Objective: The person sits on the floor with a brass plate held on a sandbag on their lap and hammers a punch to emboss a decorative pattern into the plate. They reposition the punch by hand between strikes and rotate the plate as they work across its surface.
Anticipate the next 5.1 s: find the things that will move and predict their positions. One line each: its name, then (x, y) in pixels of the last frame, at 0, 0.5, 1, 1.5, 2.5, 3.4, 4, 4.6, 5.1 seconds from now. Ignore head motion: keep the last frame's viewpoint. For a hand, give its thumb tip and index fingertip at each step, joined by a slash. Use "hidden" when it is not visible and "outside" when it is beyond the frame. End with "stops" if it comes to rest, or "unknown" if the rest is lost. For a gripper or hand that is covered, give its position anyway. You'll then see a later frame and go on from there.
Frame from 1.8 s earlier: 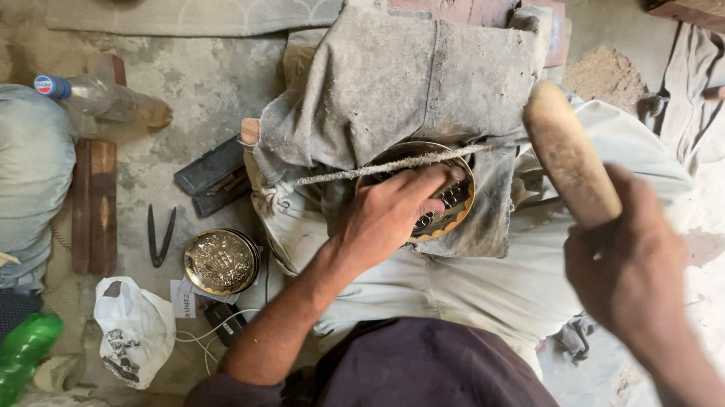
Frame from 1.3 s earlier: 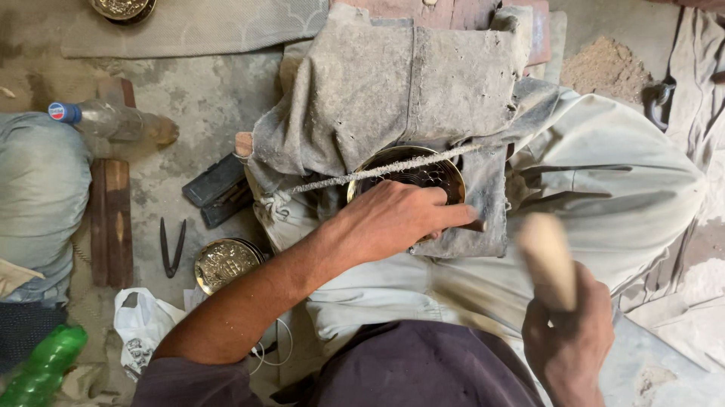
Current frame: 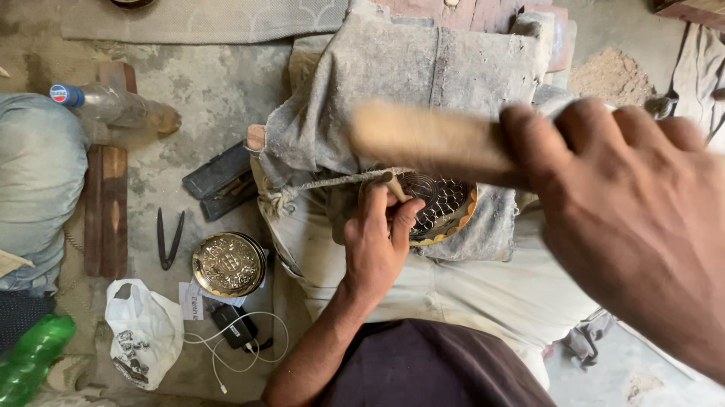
wooden mallet stick: (498, 153) (584, 231) (583, 258) (477, 140) (633, 201) (500, 222) (544, 178) (524, 156) (505, 142)
metal punch: (397, 189) (466, 200) (418, 189) (383, 201) (459, 200) (341, 193) (347, 211) (379, 197) (406, 191)
left hand: (421, 203)/(401, 197) (446, 216)/(461, 193) (435, 206)/(430, 189) (413, 208)/(391, 212) (452, 221)/(456, 194) (359, 203)/(343, 200) (367, 224)/(347, 219) (410, 204)/(383, 203) (425, 209)/(406, 194)
right hand: (556, 168)/(526, 112) (588, 254)/(604, 206) (565, 280)/(592, 240) (534, 149)/(515, 94) (606, 233)/(610, 186) (478, 243)/(506, 222) (509, 203)/(543, 183) (545, 177)/(546, 125) (544, 153)/(527, 108)

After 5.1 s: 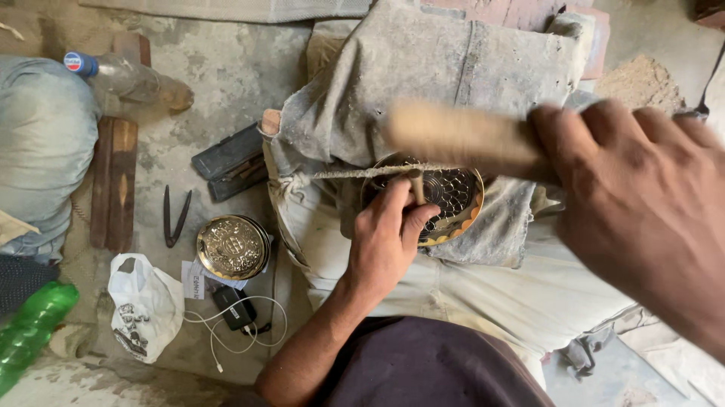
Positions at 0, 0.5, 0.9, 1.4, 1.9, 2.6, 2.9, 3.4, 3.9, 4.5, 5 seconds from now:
wooden mallet stick: (527, 147) (590, 248) (626, 245) (586, 196) (552, 150) (569, 195) (579, 225) (599, 279) (575, 257) (531, 179) (515, 211)
metal punch: (418, 189) (476, 217) (448, 192) (459, 189) (419, 186) (452, 191) (459, 196) (457, 190) (478, 207) (411, 189) (351, 178)
left hand: (436, 208)/(418, 191) (452, 233)/(477, 206) (449, 215)/(451, 181) (446, 206)/(455, 176) (436, 206)/(417, 185) (445, 212)/(445, 184) (445, 218)/(450, 192) (452, 211)/(456, 177) (446, 212)/(474, 192) (426, 199)/(408, 183) (369, 193)/(351, 191)
right hand: (567, 162)/(554, 113) (602, 272)/(625, 230) (614, 267)/(644, 237) (606, 212)/(628, 169) (580, 173)/(563, 131) (615, 210)/(605, 166) (600, 245)/(607, 200) (558, 299)/(597, 284) (560, 269)/(592, 240) (563, 188)/(566, 139) (495, 226)/(522, 193)

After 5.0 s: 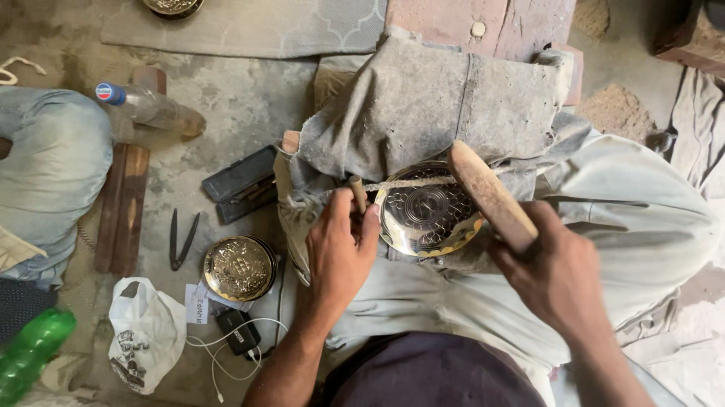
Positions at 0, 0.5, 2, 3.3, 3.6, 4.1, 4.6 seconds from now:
wooden mallet stick: (513, 224) (522, 178) (601, 276) (519, 171) (584, 180) (607, 207) (570, 324)
metal punch: (359, 196) (377, 228) (502, 227) (415, 200) (449, 199) (465, 202) (500, 249)
left hand: (376, 209)/(359, 207) (393, 241)/(377, 237) (477, 227)/(511, 214) (441, 211)/(418, 211) (460, 217)/(447, 192) (465, 225)/(465, 198) (465, 235)/(504, 240)
right hand: (496, 238)/(518, 207) (496, 200)/(523, 170) (602, 285)/(626, 255) (573, 190)/(558, 155) (626, 190)/(620, 149) (611, 239)/(617, 196) (549, 323)/(582, 301)

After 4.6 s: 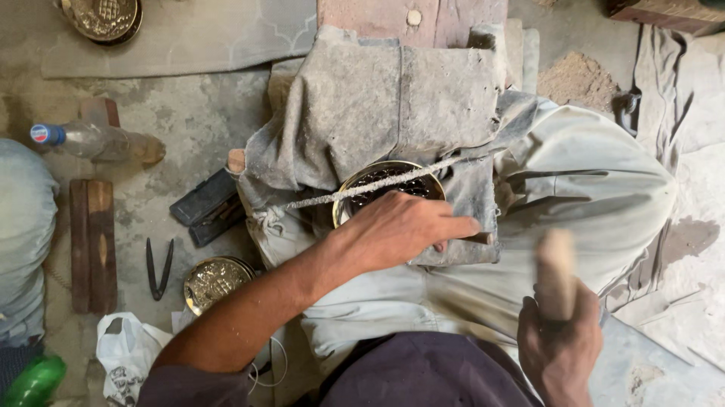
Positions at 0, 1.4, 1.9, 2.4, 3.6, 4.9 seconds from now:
wooden mallet stick: (555, 300) (441, 161) (487, 161) (471, 148) (555, 169) (469, 121)
metal punch: (473, 236) (383, 209) (395, 205) (396, 203) (409, 187) (375, 198)
left hand: (438, 227)/(476, 226) (409, 213)/(388, 216) (416, 214)/(394, 217) (420, 215)/(398, 212) (405, 207)/(403, 173) (394, 210)/(371, 195)
right hand: (535, 301)/(564, 275) (483, 158)/(450, 122) (531, 153)/(496, 124) (526, 148)/(492, 118) (563, 198)/(571, 154) (505, 157)/(486, 113)

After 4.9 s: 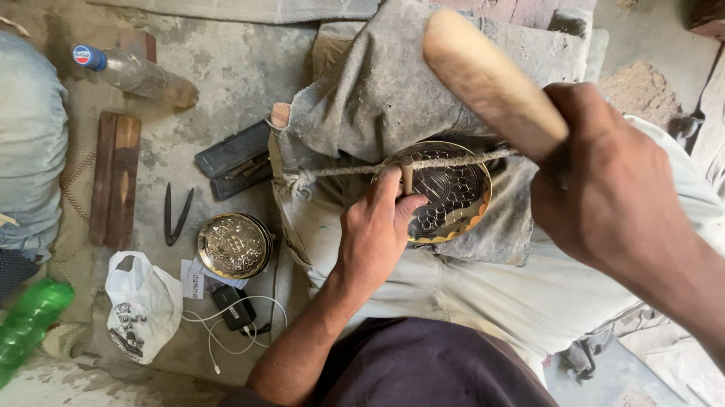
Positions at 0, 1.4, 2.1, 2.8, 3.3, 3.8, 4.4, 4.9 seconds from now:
wooden mallet stick: (527, 115) (499, 179) (603, 242) (542, 171) (599, 183) (587, 251) (574, 285) (604, 124)
metal punch: (407, 181) (370, 201) (387, 185) (431, 183) (449, 185) (464, 207) (450, 186) (400, 192)
left hand: (424, 196)/(404, 177) (390, 213)/(371, 203) (410, 202)/(392, 171) (442, 199)/(430, 170) (445, 212)/(446, 180) (449, 228)/(465, 200) (439, 207)/(448, 185) (430, 205)/(409, 199)
right hand: (557, 160)/(547, 109) (487, 201)/(506, 167) (559, 247)/(593, 236) (587, 185)/(600, 126) (601, 220)/(603, 170) (579, 275)/(597, 234) (562, 303)/(594, 273) (574, 184)/(598, 121)

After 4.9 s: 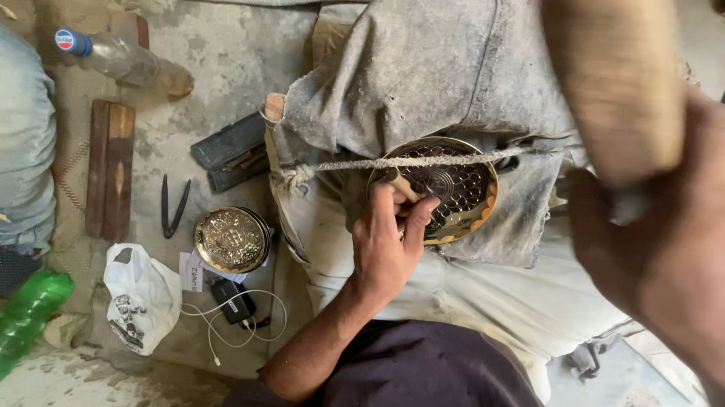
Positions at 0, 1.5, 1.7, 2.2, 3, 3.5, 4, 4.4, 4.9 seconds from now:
wooden mallet stick: (629, 119) (668, 205) (559, 159) (484, 144) (605, 282) (649, 267) (568, 178) (537, 173) (639, 173)
metal punch: (403, 188) (416, 182) (424, 178) (403, 192) (497, 218) (457, 183) (442, 186) (419, 187) (472, 185)
left hand: (434, 202)/(412, 195) (439, 196)/(415, 187) (441, 198)/(420, 188) (433, 201)/(405, 197) (464, 224)/(492, 208) (455, 212)/(448, 179) (451, 206)/(436, 181) (439, 199)/(417, 184) (465, 209)/(461, 183)
right hand: (591, 184)/(622, 116) (625, 229)/(675, 190) (611, 194)/(610, 121) (541, 153)/(513, 98) (595, 288)/(624, 258) (617, 289)/(663, 268) (604, 183)/(602, 136) (596, 189)/(573, 140) (653, 205)/(672, 155)

